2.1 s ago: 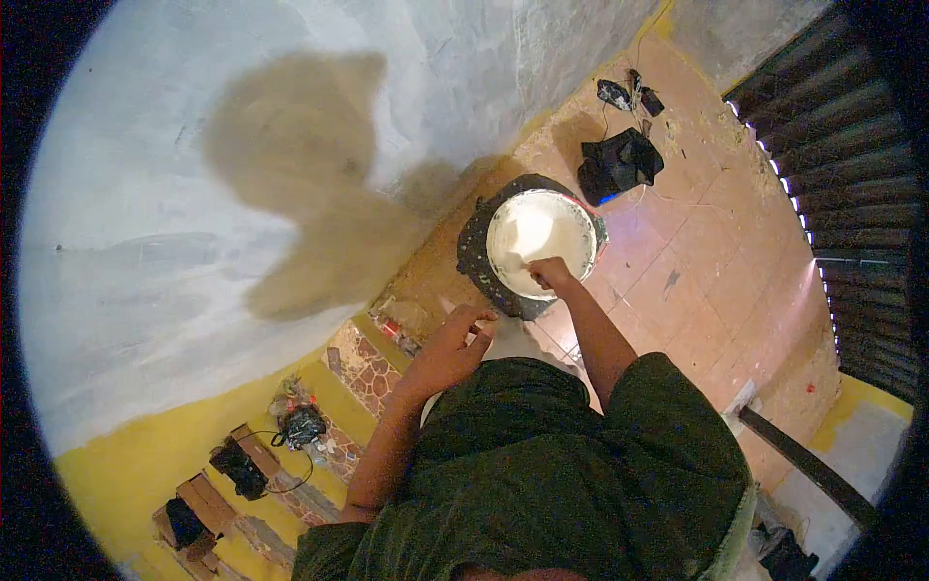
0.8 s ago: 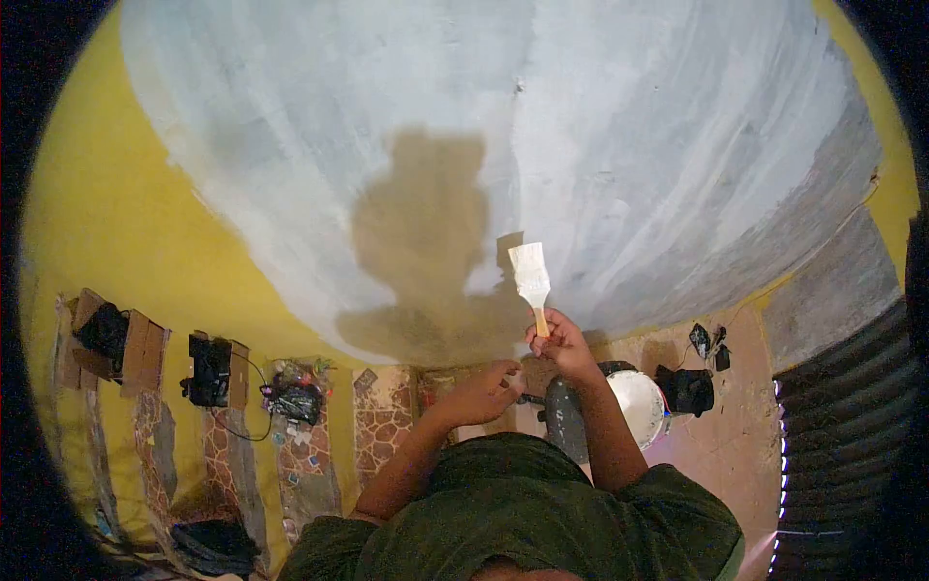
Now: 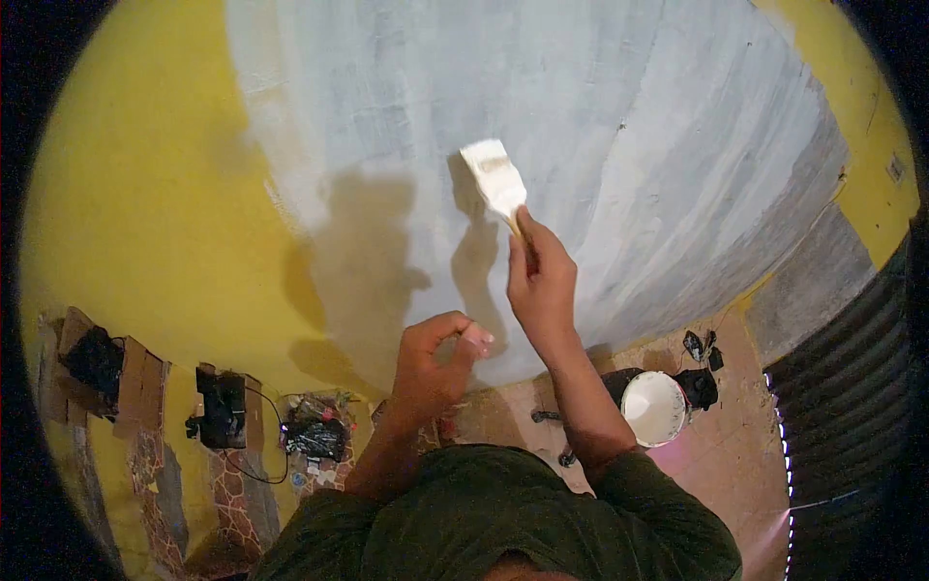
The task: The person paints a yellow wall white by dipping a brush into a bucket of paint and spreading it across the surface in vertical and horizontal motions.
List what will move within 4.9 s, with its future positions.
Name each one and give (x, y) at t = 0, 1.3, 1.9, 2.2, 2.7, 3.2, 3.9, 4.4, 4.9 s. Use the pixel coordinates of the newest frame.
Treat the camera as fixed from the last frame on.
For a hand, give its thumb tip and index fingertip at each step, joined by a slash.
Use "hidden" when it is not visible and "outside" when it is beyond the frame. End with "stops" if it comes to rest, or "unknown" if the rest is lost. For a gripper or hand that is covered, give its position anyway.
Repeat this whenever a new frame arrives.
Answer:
flat paintbrush with red-tipped handle: (502, 193) (471, 154) (460, 69) (441, 148) (490, 220) (488, 275) (511, 207) (500, 287) (508, 179)
left hand: (474, 329)/(482, 345) (383, 283)/(409, 279) (407, 324)/(427, 320) (396, 330)/(414, 326) (416, 335)/(433, 331) (443, 331)/(455, 326) (469, 350)/(476, 343) (475, 349)/(483, 339) (466, 332)/(461, 300)
right hand: (517, 239)/(524, 212) (471, 220)/(479, 192) (476, 85)/(485, 73) (450, 204)/(456, 183) (507, 226)/(511, 225) (487, 315)/(491, 290) (515, 242)/(518, 243) (511, 298)/(515, 300) (506, 220)/(511, 204)

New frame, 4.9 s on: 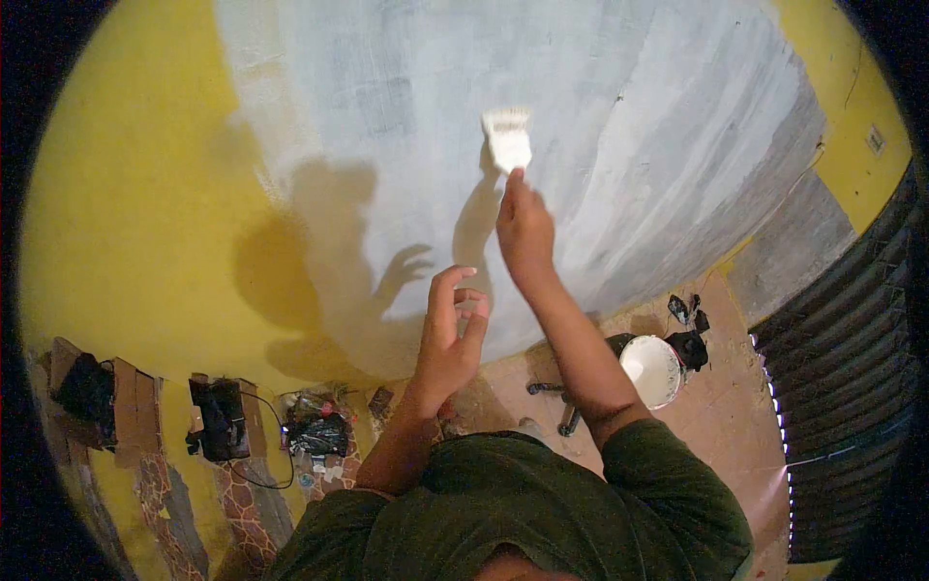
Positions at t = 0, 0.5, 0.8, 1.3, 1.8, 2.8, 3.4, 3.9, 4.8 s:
flat paintbrush with red-tipped handle: (511, 151) (511, 195) (551, 54) (499, 249) (531, 203) (500, 287) (488, 265) (455, 208) (478, 122)
left hand: (485, 307)/(476, 275) (497, 313)/(493, 278) (504, 323)/(502, 290) (487, 368)/(487, 351) (504, 375)/(502, 355) (515, 319)/(523, 326) (505, 289)/(512, 284) (461, 245)/(475, 247) (462, 164)/(480, 183)
right hand: (511, 192)/(515, 176) (530, 206)/(538, 202) (567, 84)/(571, 82) (502, 278)/(506, 261) (543, 220)/(546, 212) (524, 314)/(534, 288) (565, 302)/(562, 271) (575, 311)/(569, 293) (570, 271)/(563, 255)

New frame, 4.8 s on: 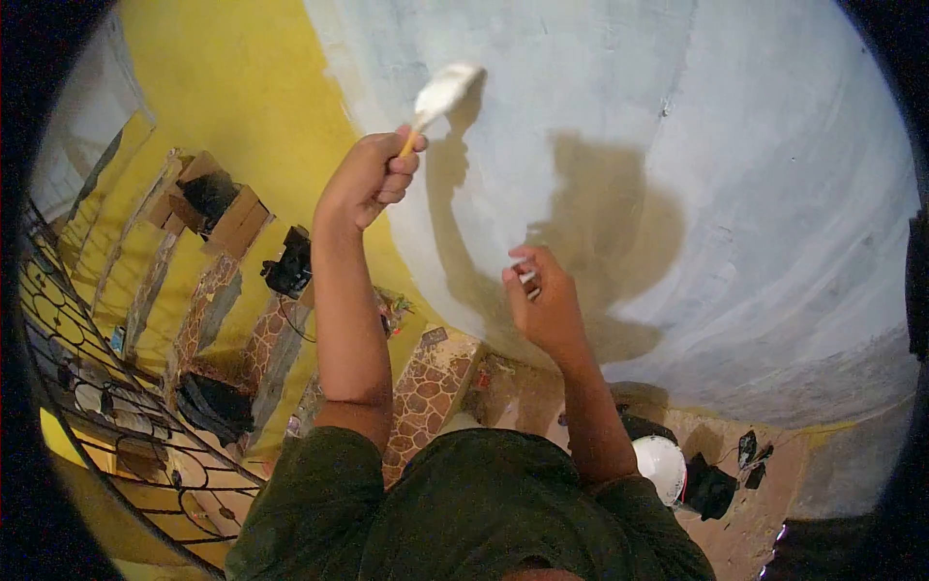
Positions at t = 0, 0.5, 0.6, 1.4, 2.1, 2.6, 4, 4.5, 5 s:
flat paintbrush with red-tipped handle: (434, 103) (418, 158) (417, 170) (401, 102) (363, 33) (458, 197) (413, 154) (343, 65) (456, 241)
left hand: (409, 134)/(419, 152) (402, 180)/(409, 193) (397, 188)/(403, 204) (390, 138)/(398, 144) (341, 45)/(351, 56) (457, 233)/(464, 234) (397, 176)/(413, 188) (341, 89)/(358, 98) (433, 252)/(449, 277)
right hand: (510, 274)/(518, 257) (475, 274)/(480, 257) (473, 278)/(478, 261) (460, 300)/(466, 288) (440, 315)/(447, 304) (480, 324)/(487, 317) (488, 332)/(496, 327) (446, 297)/(453, 295) (458, 278)/(448, 275)

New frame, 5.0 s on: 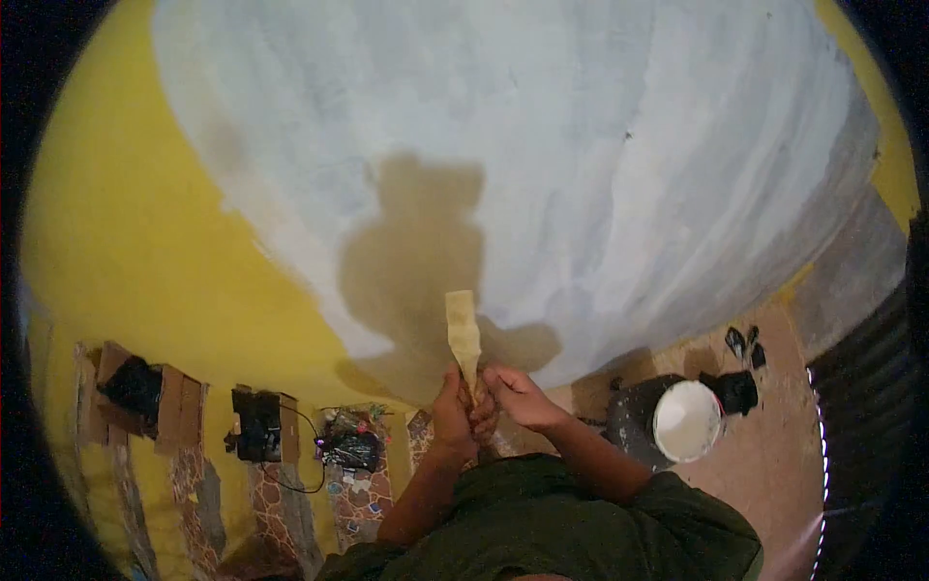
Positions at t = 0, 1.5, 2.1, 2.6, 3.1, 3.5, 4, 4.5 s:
flat paintbrush with red-tipped handle: (464, 341) (553, 307) (547, 291) (552, 295) (570, 139) (535, 169) (545, 227) (547, 103)
left hand: (450, 365)/(483, 381) (478, 385)/(509, 404) unknown
right hand: (488, 376)/(471, 377) (561, 319)/(559, 349) (550, 300)/(545, 331) (562, 307)/(556, 314) (602, 166)/(598, 187) (532, 225)/(545, 193) (569, 245)/(575, 231) (575, 165)/(599, 159)

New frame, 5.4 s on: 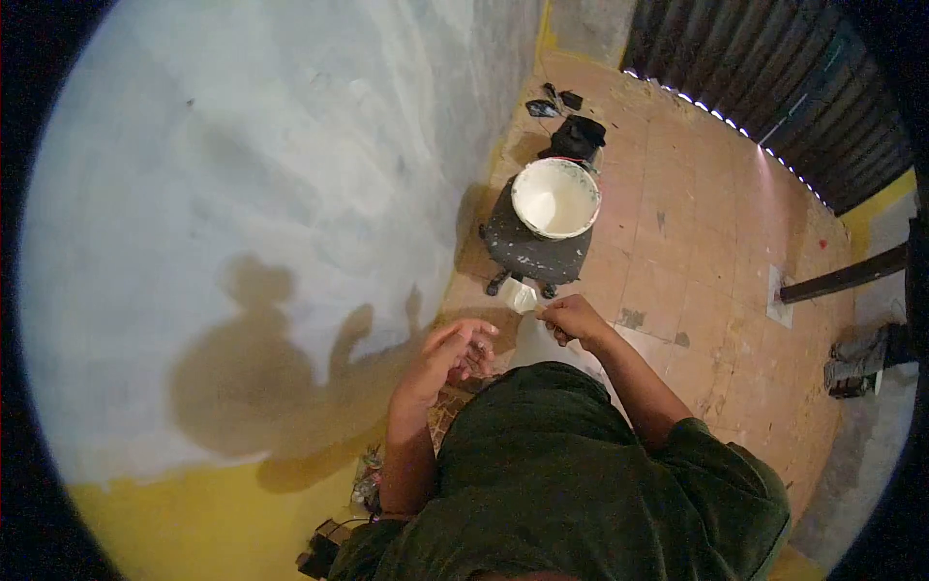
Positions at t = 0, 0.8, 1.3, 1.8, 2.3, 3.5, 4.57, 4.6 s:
flat paintbrush with red-tipped handle: (524, 299) (556, 207) (552, 211) (536, 202) (531, 196) (400, 83) (370, 234) (367, 237)
left hand: (469, 327)/(491, 334) (525, 197)/(526, 200) (533, 207)/(526, 214) (536, 206)/(533, 214) (543, 187)/(541, 197) (468, 130)/(448, 138) (394, 336)/(374, 312) (393, 343)/(373, 318)
right hand: (541, 315)/(544, 324) (560, 210)/(564, 212) (551, 223)/(554, 225) (539, 206)/(542, 213) (536, 202)/(539, 209) (447, 91)/(429, 99) (387, 264)/(381, 259) (387, 266)/(382, 260)

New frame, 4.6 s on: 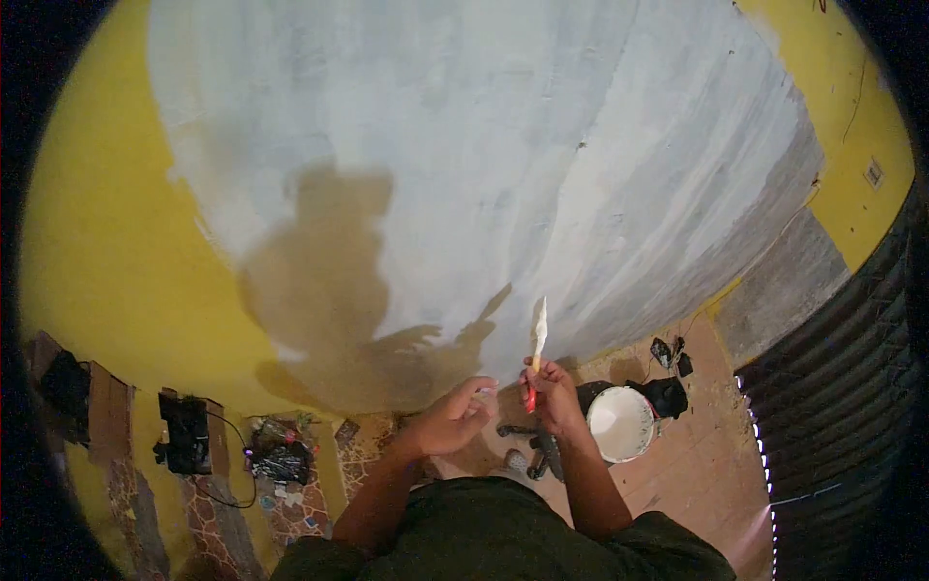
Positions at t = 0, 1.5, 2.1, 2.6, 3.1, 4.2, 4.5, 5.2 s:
flat paintbrush with red-tipped handle: (539, 341) (538, 203) (527, 276) (524, 255) (524, 295) (541, 264) (605, 140) (456, 322)
left hand: (488, 416)/(490, 388) (475, 401)/(484, 373) (478, 393)/(485, 373) (491, 402)/(500, 379) (503, 397)/(510, 379) (476, 375)/(492, 376) (446, 360)/(466, 364) (409, 393)/(427, 393)
right hand: (530, 370)/(528, 362) (546, 223)/(540, 251) (533, 304)/(532, 299) (526, 272)/(516, 300) (530, 296)/(529, 315) (547, 275)/(547, 280) (609, 188)/(603, 196) (473, 339)/(475, 339)

